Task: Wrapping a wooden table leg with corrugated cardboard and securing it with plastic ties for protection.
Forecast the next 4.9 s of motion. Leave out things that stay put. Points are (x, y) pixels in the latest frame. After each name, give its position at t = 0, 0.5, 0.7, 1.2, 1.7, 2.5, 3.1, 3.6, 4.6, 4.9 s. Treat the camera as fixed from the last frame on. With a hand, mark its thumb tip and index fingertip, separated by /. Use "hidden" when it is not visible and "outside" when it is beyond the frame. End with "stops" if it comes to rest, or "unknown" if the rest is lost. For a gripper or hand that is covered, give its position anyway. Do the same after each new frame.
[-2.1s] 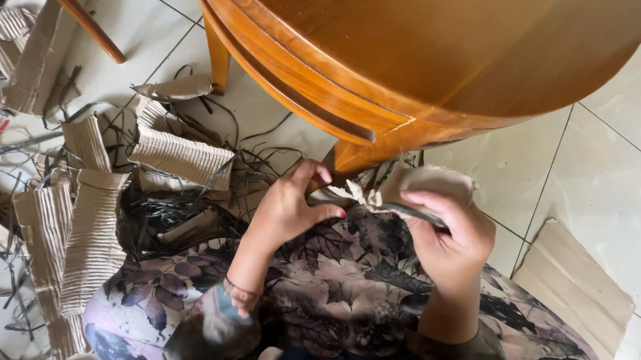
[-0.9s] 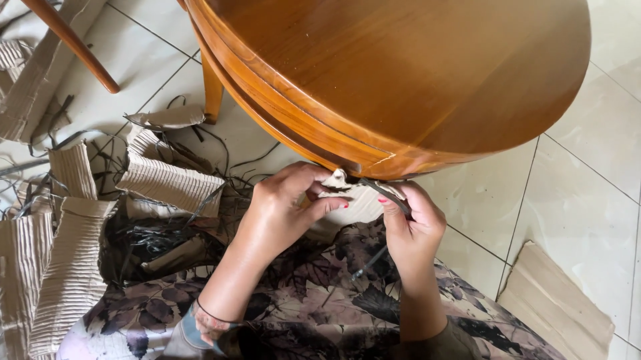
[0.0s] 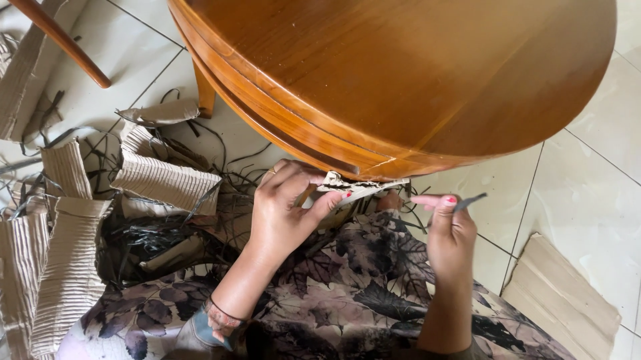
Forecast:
corrugated cardboard piece: (359, 192) (356, 195) (351, 194) (345, 193) (358, 188) (359, 188) (359, 190) (343, 190) stops
black plastic tie: (441, 204) (394, 208) (383, 211) (385, 204) (374, 201) (366, 227) (386, 216) (372, 205) (366, 200) (333, 202)
left hand: (340, 191)/(323, 182) (340, 195)/(323, 185) (349, 195)/(319, 172) (347, 199)/(322, 178) (351, 208)/(360, 211) (363, 215)/(370, 205) (358, 220)/(368, 217) (355, 231)/(367, 236) (332, 204)/(331, 195) (305, 172)/(325, 184)
right hand: (450, 199)/(417, 199) (389, 221)/(400, 184) (371, 211)/(388, 182) (375, 194)/(367, 200) (390, 189)/(393, 162) (359, 257)/(377, 237) (408, 227)/(409, 219) (373, 204)/(370, 204) (394, 216)/(392, 225) (327, 249)/(331, 250)

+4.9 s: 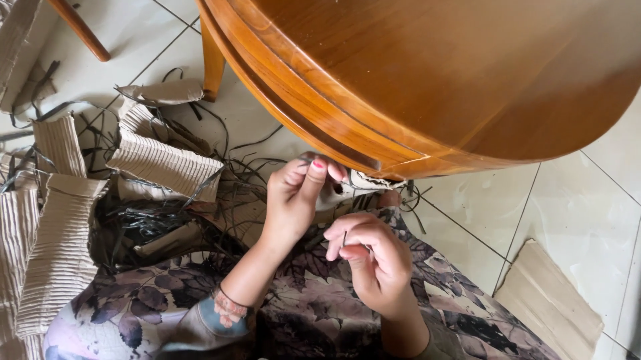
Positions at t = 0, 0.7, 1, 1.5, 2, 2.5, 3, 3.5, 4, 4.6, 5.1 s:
black plastic tie: (351, 195) (375, 191) (371, 192) (375, 196) (357, 189) (382, 188) (375, 187) (368, 188) (361, 192) stops
left hand: (324, 162)/(341, 177) (366, 193)/(357, 176) (358, 193)/(354, 185) (364, 204)/(365, 204) (356, 197)/(359, 195) (352, 193)/(345, 184) (354, 194)/(327, 208) (347, 190)/(328, 181) (350, 188)/(331, 173) (349, 195)/(321, 170) (335, 177)/(323, 173)
right hand: (343, 241)/(347, 243) (389, 203)/(394, 215) (382, 222)/(395, 227) (358, 242)/(370, 251) (363, 199)/(369, 212) (367, 196)/(374, 193) (363, 195)/(366, 188) (363, 193)/(356, 201) (365, 192)/(358, 199) (355, 193)/(366, 205) (383, 194)/(396, 209)

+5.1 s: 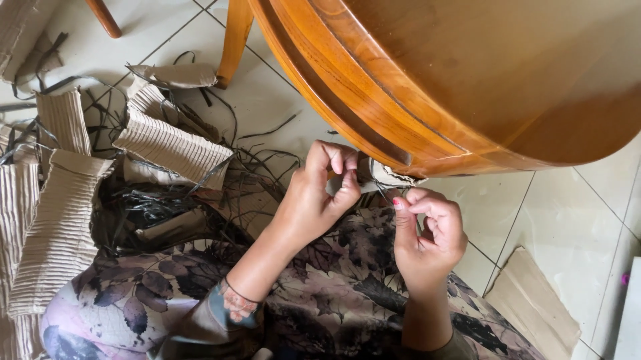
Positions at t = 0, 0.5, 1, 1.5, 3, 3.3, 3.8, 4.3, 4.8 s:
black plastic tie: (378, 185) (392, 191) stops
black plastic tie: hidden hidden (262, 216) (284, 235) (411, 198) (422, 199) (376, 197) (348, 213) (362, 224)
left hand: (350, 172)/(340, 168) (252, 181)/(263, 170) (261, 215)/(267, 216) (272, 236)/(272, 229) (341, 197)/(336, 191) (343, 176)/(324, 133) (349, 179)/(349, 169) (328, 211)/(329, 194) (348, 225)/(370, 217)
right hand: (398, 193)/(410, 209) (317, 250)/(321, 238) (274, 226)/(270, 219) (298, 232)/(305, 237) (441, 216)/(435, 214) (397, 187)/(395, 188) (392, 195)/(393, 196) (358, 230)/(354, 226) (354, 244)/(354, 234)

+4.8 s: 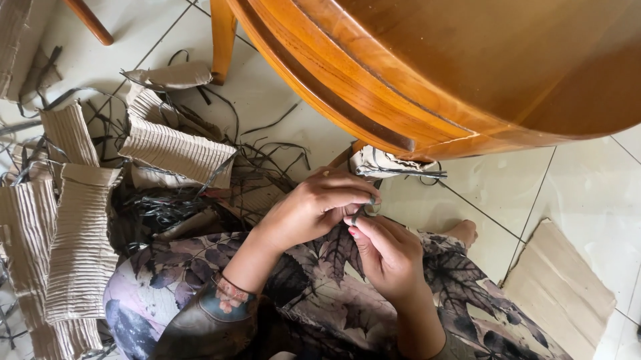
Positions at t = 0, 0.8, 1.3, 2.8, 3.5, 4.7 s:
black plastic tie: (361, 209) (366, 186) (356, 189) (362, 186) (366, 179) (363, 179)
left hand: (348, 211)/(368, 201) (358, 180)/(362, 176) (334, 181)/(339, 193) (367, 218)/(360, 175) (340, 156)/(352, 184) (351, 182)/(354, 186)
right hand: (354, 230)/(353, 219) (367, 193)/(356, 191) (365, 197)/(361, 200) (411, 203)/(405, 220) (395, 208)/(392, 229) (366, 193)/(358, 189)

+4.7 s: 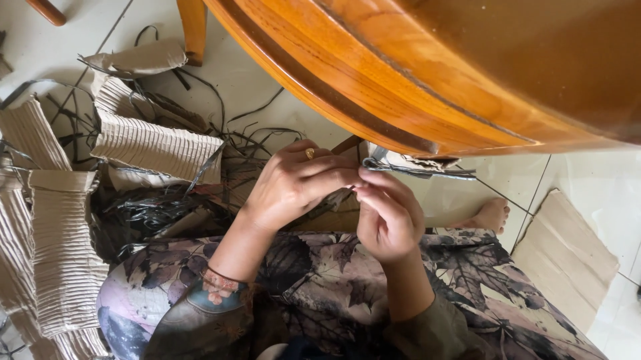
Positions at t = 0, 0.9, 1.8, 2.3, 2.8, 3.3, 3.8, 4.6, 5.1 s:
left hand: (350, 176)/(353, 180) (351, 192)/(360, 190) (353, 172)/(344, 165) (357, 174)/(330, 146) (352, 171)/(333, 129) (355, 144)/(335, 140) (258, 141)/(287, 145) (188, 153)/(205, 142) (242, 163)/(245, 146)
right hand: (367, 188)/(358, 184) (363, 178)/(362, 186) (370, 172)/(365, 177) (372, 171)/(364, 176) (364, 180)/(365, 175) (381, 198)/(376, 204) (326, 222)/(327, 213) (234, 193)/(224, 182) (361, 201)/(359, 196)

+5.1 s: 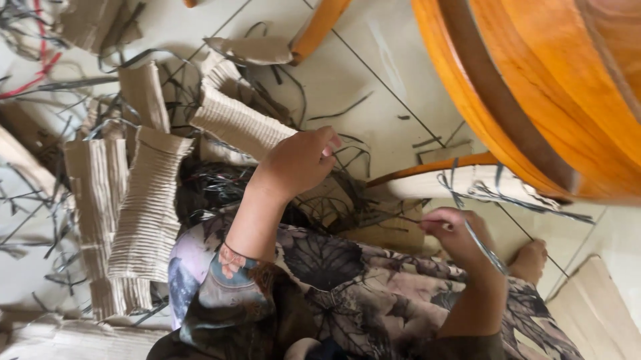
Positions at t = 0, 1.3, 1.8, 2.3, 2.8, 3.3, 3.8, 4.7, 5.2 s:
black plastic tie: (396, 216) (408, 200) hidden hidden hidden (388, 177) (417, 209) (422, 204) (419, 208)
left hand: (329, 160)/(332, 145) (375, 185)/(378, 177) (404, 166)/(419, 130) (393, 172)/(411, 144) (395, 170)/(407, 146) (376, 181)/(378, 180) (415, 212)/(431, 207) (409, 191)/(419, 199) (399, 201)/(418, 215)
right hand: (423, 227)/(420, 221) (436, 190)/(433, 193) (447, 184)/(444, 182) (434, 175)/(430, 176) (438, 178)/(434, 181) (441, 197)/(439, 196) (423, 220)/(420, 219) (422, 217)/(423, 216) (411, 208)/(407, 214)

